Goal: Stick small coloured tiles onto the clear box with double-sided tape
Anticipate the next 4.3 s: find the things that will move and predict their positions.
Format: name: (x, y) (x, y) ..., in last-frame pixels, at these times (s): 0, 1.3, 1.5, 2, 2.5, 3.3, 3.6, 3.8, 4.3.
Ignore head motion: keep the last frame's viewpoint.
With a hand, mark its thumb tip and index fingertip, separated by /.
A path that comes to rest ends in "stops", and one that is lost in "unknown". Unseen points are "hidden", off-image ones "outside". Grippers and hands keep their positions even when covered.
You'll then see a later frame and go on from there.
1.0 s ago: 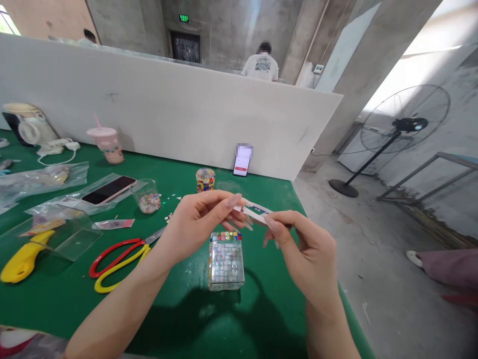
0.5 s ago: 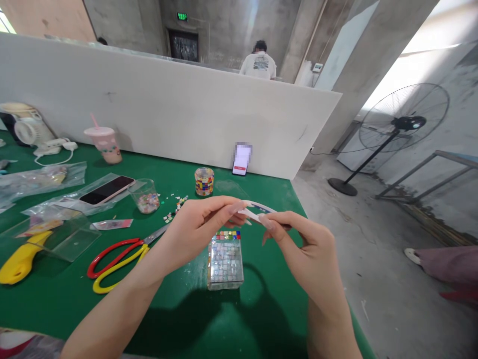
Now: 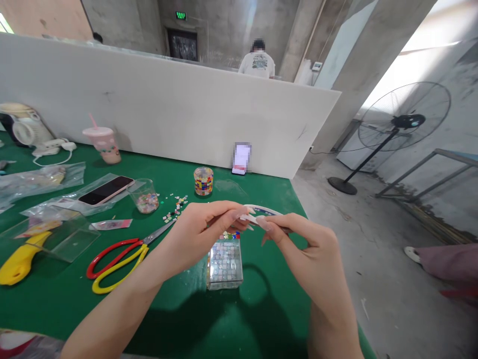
white double-sided tape roll: (263, 215) (266, 216) (264, 217) (254, 207) (317, 204) (250, 221) stops
small mosaic tile: hidden hidden (246, 216) (236, 202) (160, 156) (226, 207) (237, 219) (241, 228) (260, 240)
left hand: (240, 211)/(255, 215) (249, 212)/(255, 205) (251, 216)/(252, 207) (236, 202)/(235, 186) (177, 160)/(175, 154) (227, 196)/(230, 179) (239, 206)/(231, 194) (240, 211)/(232, 193) (242, 256)/(245, 262)
right hand: (265, 224)/(259, 231) (264, 227)/(258, 232) (261, 227)/(255, 232) (256, 220)/(245, 221) (280, 224)/(270, 223) (252, 214)/(238, 190) (252, 235)/(236, 206) (246, 233)/(237, 214) (259, 240)/(257, 231)

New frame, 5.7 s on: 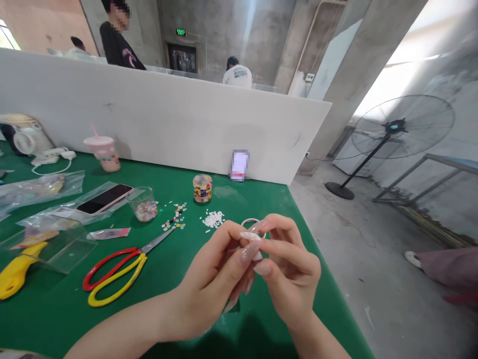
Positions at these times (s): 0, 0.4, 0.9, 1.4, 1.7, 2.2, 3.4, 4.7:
small mosaic tile: (258, 255) (265, 262) (267, 289) (262, 291) (260, 287) (258, 284) (265, 262) (260, 263)
left hand: (252, 241)/(254, 259) (241, 257)/(246, 291) (258, 297)/(261, 317) (258, 296)/(253, 312) (258, 293)/(248, 309) (258, 297)/(245, 305) (262, 267)/(251, 287) (269, 269)/(248, 284)
right hand: (256, 259)/(253, 245) (266, 266)/(264, 253) (264, 297)/(256, 276) (261, 295)/(252, 276) (260, 289)/(251, 271) (259, 287)/(251, 271) (259, 267)/(256, 257) (259, 275)/(255, 258)

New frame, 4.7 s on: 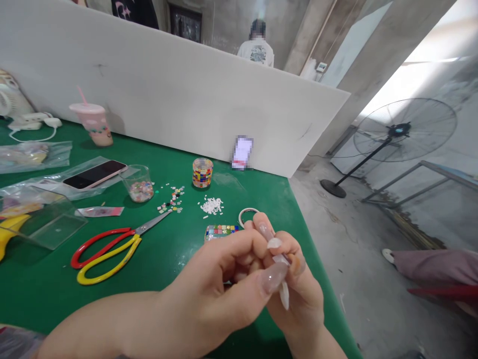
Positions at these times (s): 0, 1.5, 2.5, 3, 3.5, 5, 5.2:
small mosaic tile: (282, 260) (286, 264) (284, 261) (279, 265) (273, 271) (269, 279) (274, 282)
left hand: (290, 267)/(264, 282) (282, 252)/(264, 287) (276, 249)/(261, 292) (276, 272)/(258, 288) (245, 275)/(243, 293) (254, 275)/(251, 292) (257, 280)/(255, 295)
right hand: (283, 276)/(279, 255) (288, 261)/(274, 251) (285, 260)/(278, 258) (279, 272)/(277, 262) (269, 275)/(272, 264) (266, 279)/(268, 270) (272, 286)/(269, 274)

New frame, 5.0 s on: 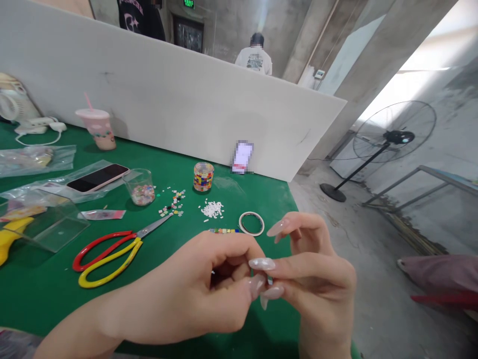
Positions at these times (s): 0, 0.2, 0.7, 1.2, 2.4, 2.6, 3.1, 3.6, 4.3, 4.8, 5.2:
clear box with mosaic tiles: (224, 231) (224, 231) (224, 231) (224, 231) (224, 231) (224, 231) (203, 260) (224, 259) (239, 279) (239, 293) (250, 303)
small mosaic tile: (269, 279) (273, 282) (262, 255) hidden hidden hidden hidden hidden hidden hidden hidden
left hand: (254, 276)/(252, 292) (257, 280)/(255, 295) (218, 219)/(217, 230) (196, 196)/(190, 196) (201, 191)/(192, 198) (201, 191)/(193, 197) (201, 190)/(194, 197) (222, 226)/(224, 216) (226, 264)/(232, 243) (226, 270)/(232, 252) (226, 276)/(215, 266)
right hand: (266, 280)/(268, 270) (272, 286)/(268, 273) (253, 256)/(251, 251) (214, 243)/(208, 244) (214, 241)/(212, 230) (214, 241)/(212, 230) (212, 241)/(212, 227) (246, 218)/(229, 236) (253, 231)/(237, 248) (245, 234)/(236, 255) (242, 236)/(239, 258)

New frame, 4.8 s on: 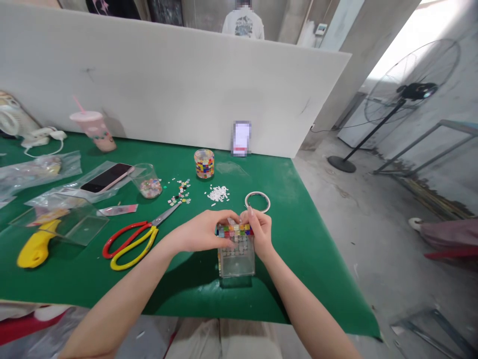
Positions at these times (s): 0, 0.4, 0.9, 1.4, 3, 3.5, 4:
clear box with mosaic tiles: (236, 250) (237, 252) (239, 249) (232, 199) (229, 244) (230, 242) (230, 247)
left hand: (235, 244)/(239, 229) (235, 249)/(224, 242) (241, 239)/(230, 237) (210, 187)/(214, 190) (231, 224)/(228, 229) (245, 213)/(239, 214) unknown
right hand: (249, 211)/(243, 230) (246, 213)/(246, 233) (247, 204)/(242, 218) (253, 193)/(244, 195) (241, 200)/(233, 204) (235, 204)/(230, 204) (243, 202)/(238, 200)

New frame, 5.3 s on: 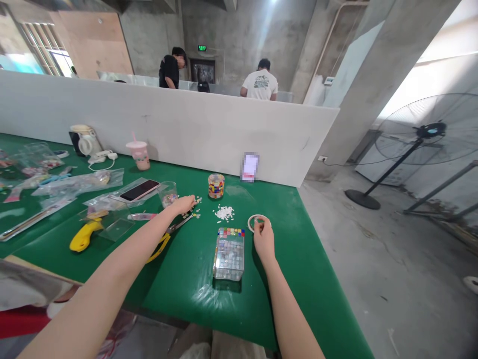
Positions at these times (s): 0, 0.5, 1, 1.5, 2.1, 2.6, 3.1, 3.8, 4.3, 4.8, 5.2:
white double-sided tape roll: (258, 223) (260, 223) (265, 225) (245, 190) (243, 191) (251, 193) (253, 195) (252, 195) (253, 195) (252, 194) (264, 192)
small mosaic tile: hidden hidden hidden (227, 181) (231, 183) (240, 194) (242, 195) (242, 194) (246, 196) (245, 193) (214, 174)
left hand: (197, 206)/(195, 203) (208, 198)/(208, 201) (246, 190)/(245, 202) (230, 180)/(231, 190) (231, 179)/(243, 184) (238, 190)/(249, 195) (239, 191)/(251, 197) (239, 189)/(251, 197) (244, 195)/(251, 187) (247, 194)/(250, 184) (214, 168)/(218, 161)
right hand: (253, 221)/(255, 218) (251, 232)/(255, 229) (252, 227)/(255, 225) (254, 188)/(252, 197) (252, 201)/(247, 203) (255, 200)/(251, 205) (257, 199)/(254, 210) (257, 198)/(254, 211) (256, 200)/(254, 212) (253, 202)/(250, 212) (261, 196)/(259, 207)

